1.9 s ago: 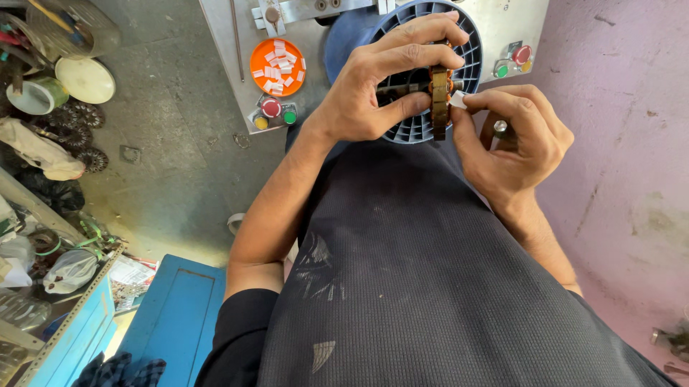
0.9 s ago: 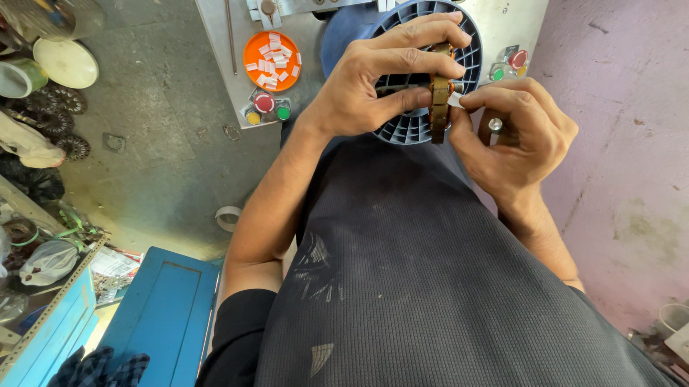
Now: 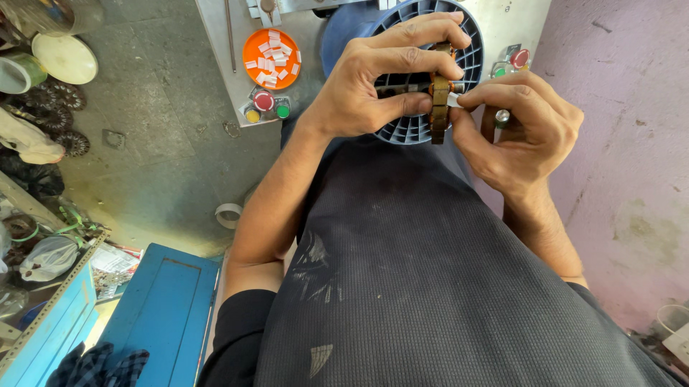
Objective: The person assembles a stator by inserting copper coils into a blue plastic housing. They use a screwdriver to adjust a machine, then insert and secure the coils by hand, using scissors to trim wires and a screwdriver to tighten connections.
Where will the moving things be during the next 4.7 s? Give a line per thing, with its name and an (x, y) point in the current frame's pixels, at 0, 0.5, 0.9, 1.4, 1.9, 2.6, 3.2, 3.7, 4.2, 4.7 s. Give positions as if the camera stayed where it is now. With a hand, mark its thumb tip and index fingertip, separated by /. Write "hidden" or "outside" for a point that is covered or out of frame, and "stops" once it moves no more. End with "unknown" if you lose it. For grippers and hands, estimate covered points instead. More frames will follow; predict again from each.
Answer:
copper-wound stator with shaft: (440, 92) (443, 92) (443, 92) (446, 93) (445, 91) (447, 86) (449, 82) (452, 89) (451, 85) (457, 78)
green-handled screwdriver: (503, 119) (491, 123) (493, 117) (519, 99) (524, 83) (495, 70) (538, 60) (512, 144) (443, 159) (517, 119)
left hand: (434, 111)/(455, 76) (439, 101)/(456, 75) (438, 100)/(456, 69) (440, 102)/(462, 68) (437, 107)/(460, 62) (430, 90)/(465, 39) (460, 134)/(478, 46) (434, 98)/(471, 37) (435, 104)/(458, 67) (430, 102)/(458, 59)
right hand: (461, 101)/(471, 96) (461, 98)/(468, 102) (464, 98)/(469, 101) (463, 102)/(468, 85) (464, 93)/(475, 78) (458, 84)/(464, 54) (568, 47)/(599, 33) (482, 121)/(568, 152) (422, 133)/(421, 189) (478, 115)/(569, 122)

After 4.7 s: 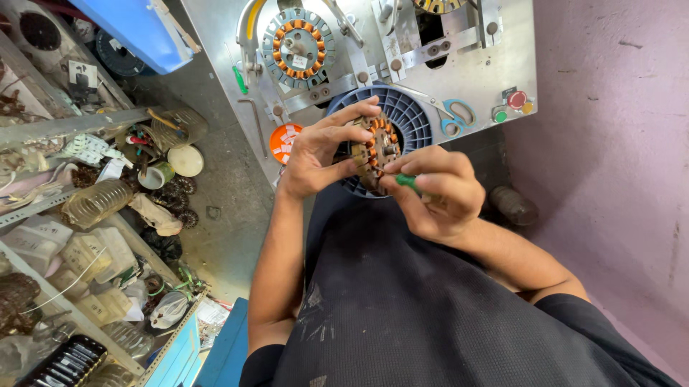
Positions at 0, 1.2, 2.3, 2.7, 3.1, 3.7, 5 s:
copper-wound stator with shaft: (375, 151) (381, 147) (353, 162) (352, 163) (352, 166) (345, 167) (347, 162)
green-handled screwdriver: (403, 180) (491, 59) (398, 205) (403, 206) (396, 167) (393, 140) (434, 161)
left hand: (360, 170)/(367, 138) (352, 158)/(362, 118) (368, 171)/(369, 143) (368, 170)/(371, 142) (366, 170)/(371, 141) (362, 162)/(367, 138) (264, 137)/(263, 132)
right hand: (385, 178)/(427, 180) (474, 66)/(520, 27) (394, 190)/(411, 210) (386, 189)/(417, 222) (393, 170)/(412, 175) (382, 145)/(388, 136) (410, 150)/(397, 131)

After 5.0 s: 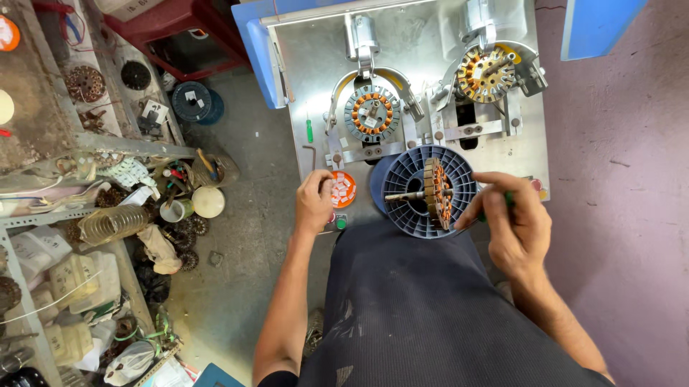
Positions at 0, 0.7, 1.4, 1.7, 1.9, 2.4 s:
green-handled screwdriver: (506, 201) (481, 218) (475, 214) (487, 220) (486, 224) (495, 222)
small white insulation piece: hidden (436, 202) (445, 208) (449, 213) (447, 214) (457, 200)
left hand: (330, 179)/(330, 175) (433, 201)/(429, 193) (440, 207)/(437, 201) (441, 217)/(441, 206) (440, 215)/(437, 206) (432, 203)/(434, 180)
right hand: (484, 192)/(477, 174) (442, 206)/(445, 195) (453, 208)/(458, 199) (456, 219)/(459, 207) (450, 217)/(455, 205) (458, 203)/(466, 193)

